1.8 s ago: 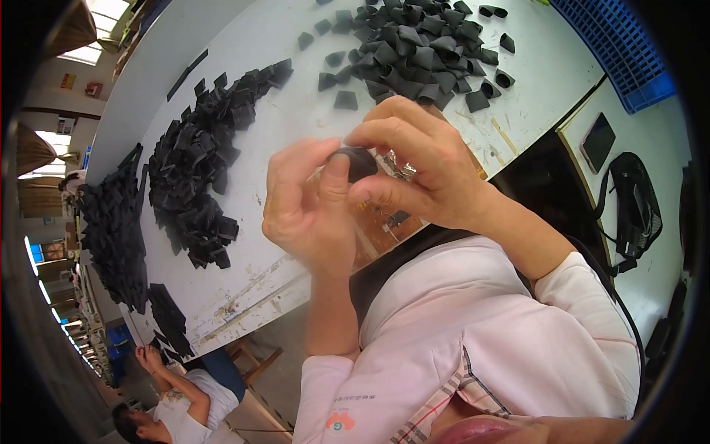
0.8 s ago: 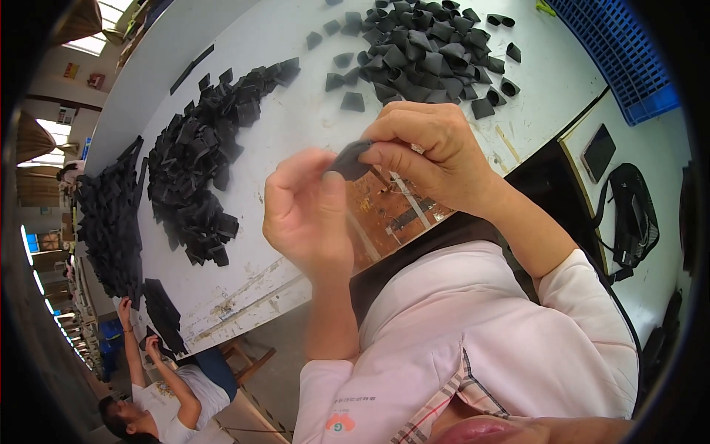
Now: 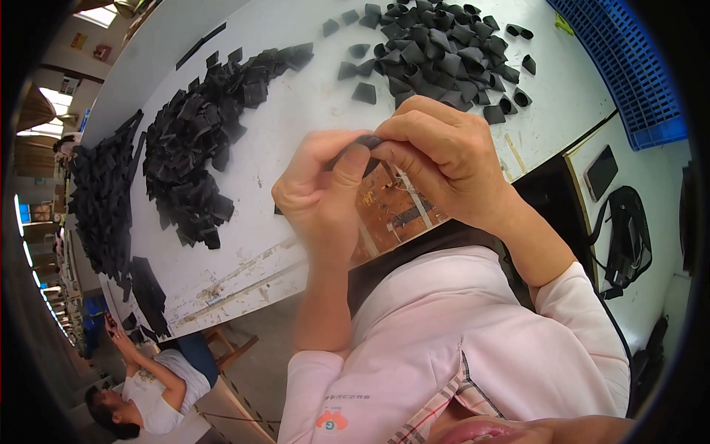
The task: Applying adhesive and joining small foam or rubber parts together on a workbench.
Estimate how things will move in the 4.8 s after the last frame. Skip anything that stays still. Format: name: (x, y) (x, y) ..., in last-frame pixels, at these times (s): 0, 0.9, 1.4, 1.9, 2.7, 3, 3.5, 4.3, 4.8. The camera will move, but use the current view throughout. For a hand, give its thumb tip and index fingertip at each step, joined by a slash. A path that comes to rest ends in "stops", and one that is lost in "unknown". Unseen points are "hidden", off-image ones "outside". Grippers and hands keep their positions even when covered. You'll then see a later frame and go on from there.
small black fabric sleeve: hidden (315, 197) (343, 204) (349, 206) (364, 195) (385, 209) (374, 160) (350, 151) (359, 144)
left hand: (366, 142)/(362, 134) (307, 204)/(301, 198) (325, 213)/(329, 208) (340, 214)/(342, 209) (357, 207)/(348, 199) (372, 210)/(366, 196) (339, 150)/(350, 129) (309, 160)/(317, 145) (365, 153)/(367, 145)
right hand: (388, 147)/(387, 138) (380, 221)/(378, 195) (369, 212)/(363, 202) (375, 221)/(372, 210) (379, 199)/(381, 193) (404, 193)/(402, 205) (373, 127)/(388, 157) (379, 160)/(388, 146) (385, 146)/(392, 140)

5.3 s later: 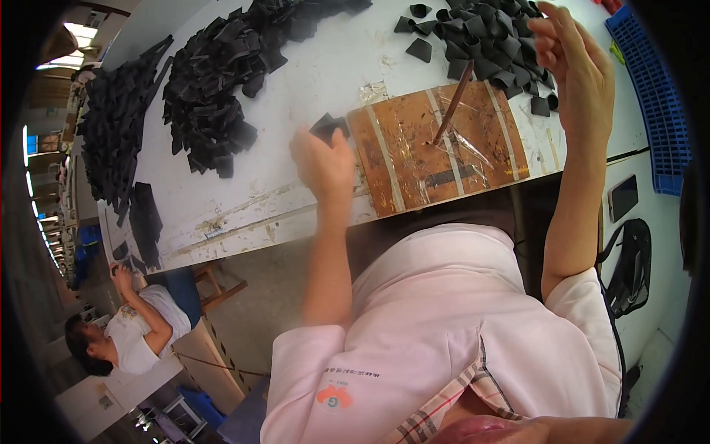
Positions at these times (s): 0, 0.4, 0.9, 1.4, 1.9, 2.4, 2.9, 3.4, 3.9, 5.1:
small black fabric sleeve: (325, 130) (368, 149) (380, 146) (391, 146) (422, 154) (446, 96) (460, 90) (431, 88) (440, 82) (550, 6)
left hand: (337, 129)/(312, 121) (348, 149)/(349, 140) (364, 153)/(369, 150) (393, 167)/(387, 163) (402, 151)/(399, 132) (400, 82)/(413, 66) (438, 73)/(435, 60) (391, 80)/(398, 83) (400, 76)/(406, 72) (358, 108)/(348, 104)
right hand: (556, 17)/(532, 15) (393, 149)/(401, 137) (402, 167)/(411, 161) (401, 171)/(400, 155) (439, 147)/(438, 157) (449, 59)/(442, 96) (436, 121)/(464, 79) (451, 111)/(464, 107) (449, 94)/(462, 93) (548, 25)/(523, 29)

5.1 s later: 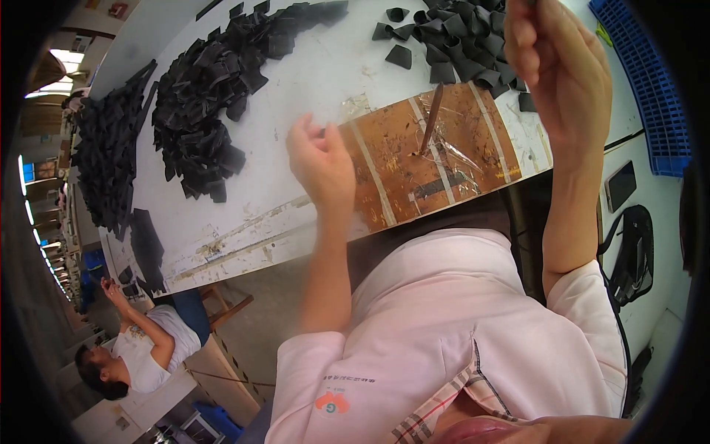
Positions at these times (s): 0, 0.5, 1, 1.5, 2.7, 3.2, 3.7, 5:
small black fabric sleeve: (321, 132) (355, 156) (379, 153) (401, 156) (396, 113) (396, 116) (412, 119) (434, 95)
left hand: (338, 126)/(328, 123) (340, 153)/(344, 148) (362, 163)/(366, 160) (387, 165)/(380, 161) (373, 115)/(386, 77) (373, 118)/(375, 103) (416, 103)/(391, 66) (434, 92)/(431, 85)
right hand: (528, 22)/(500, 30) (375, 189)/(390, 174) (398, 183)/(410, 177) (412, 167)/(414, 158) (423, 71)/(424, 112) (415, 76)/(426, 113) (427, 147)/(444, 105) (448, 99)/(463, 98)

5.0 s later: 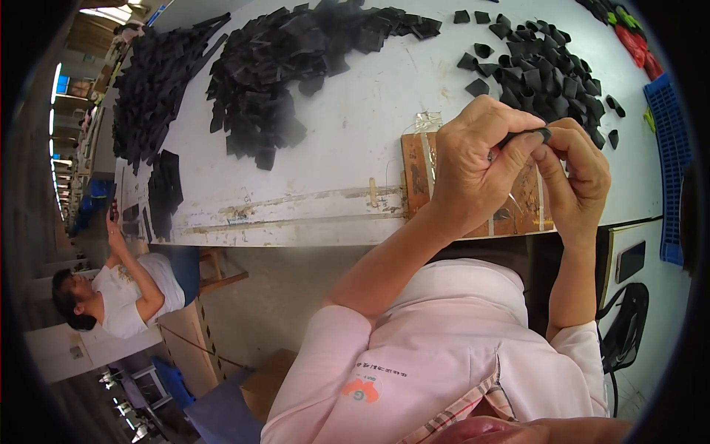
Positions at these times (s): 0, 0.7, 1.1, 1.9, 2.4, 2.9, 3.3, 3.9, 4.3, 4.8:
bunch of black fabric pieces: hidden (262, 126) (272, 125) (330, 147) (386, 157) (386, 160) (386, 160) (395, 153) (419, 162) (419, 162)
small black fabric sleeve: hidden hidden hidden hidden hidden hidden (323, 145) (323, 145) (310, 144) (505, 221)
small black fabric sleeve: hidden hidden hidden (295, 207) (316, 211) stops
left hand: (529, 135)/(530, 128) (292, 110)/(248, 96) (296, 120)/(268, 104) (331, 161)/(329, 134) (413, 176)/(400, 138) (346, 116)/(320, 99) (369, 104)/(374, 95) (427, 158)/(412, 125) (299, 139)/(295, 142) (476, 193)/(478, 185)
right hand: (534, 143)/(545, 147) (587, 111)/(582, 101) (540, 157)/(544, 150) (535, 154)/(537, 151) (533, 153)/(534, 150) (533, 155)/(534, 152) (532, 157)/(533, 155) (534, 155)/(535, 153) (539, 162)/(538, 159) (504, 192)/(491, 197)

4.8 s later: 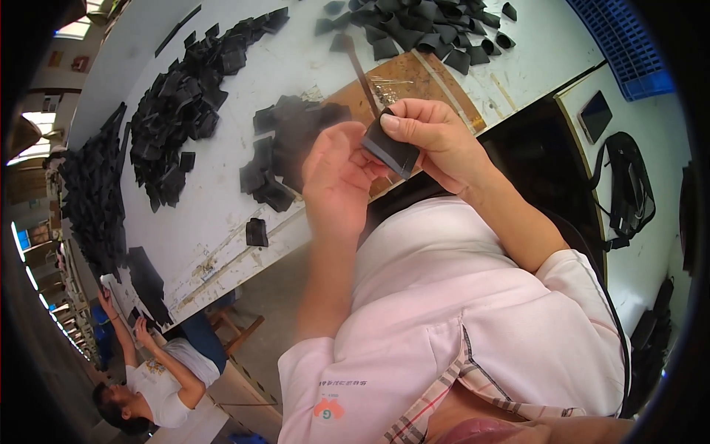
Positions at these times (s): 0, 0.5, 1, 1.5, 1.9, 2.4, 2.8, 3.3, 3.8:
small black fabric sleeve: (390, 145) (390, 127) (374, 105) (355, 71) (338, 63) (359, 42) (326, 53) (335, 56) (369, 48)
left hand: (355, 136)/(358, 128) (382, 134)/(383, 131) (368, 119)/(359, 105) (324, 95)/(321, 78) (313, 83)/(321, 58) (327, 58)/(320, 40) (290, 88)/(293, 72) (309, 72)/(309, 63) (352, 105)/(331, 83)
right hand: (387, 119)/(380, 131) (397, 126)/(403, 109) (392, 110)/(396, 105) (359, 68)/(377, 93) (344, 43)/(357, 76) (357, 82)/(365, 49) (355, 74)/(360, 68) (351, 81)/(374, 70) (393, 63)/(393, 87)

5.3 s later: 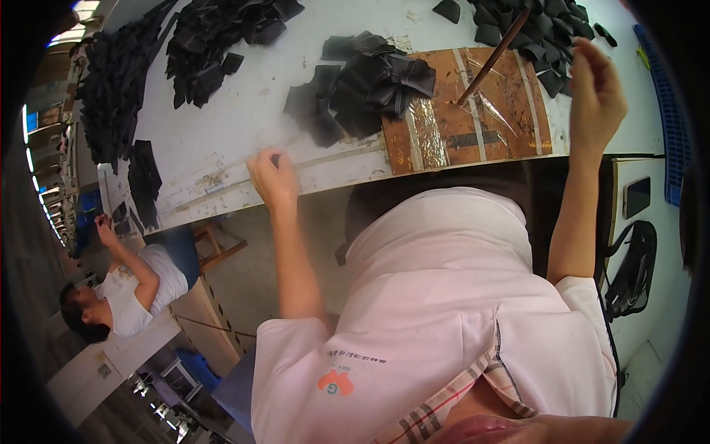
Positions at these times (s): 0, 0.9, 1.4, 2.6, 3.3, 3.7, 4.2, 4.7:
small black fabric sleeve: (275, 161) (511, 140) (493, 153) (528, 112) (558, 26) (596, 36) (582, 7) (599, 32)
left hand: (284, 151)/(274, 146) (435, 103)/(455, 102) (447, 135)/(453, 130) (453, 106)/(451, 90) (439, 31)/(458, 12) (487, 31)/outside outside (498, 22)/(494, 5)
right hand: (582, 60)/(579, 52) (495, 111)/(485, 123) (483, 119)/(474, 130) (501, 107)/(490, 119) (502, 9)/(491, 48) (520, 29)/(523, 27) (496, 46)/(514, 25) (510, 51)/(507, 35)

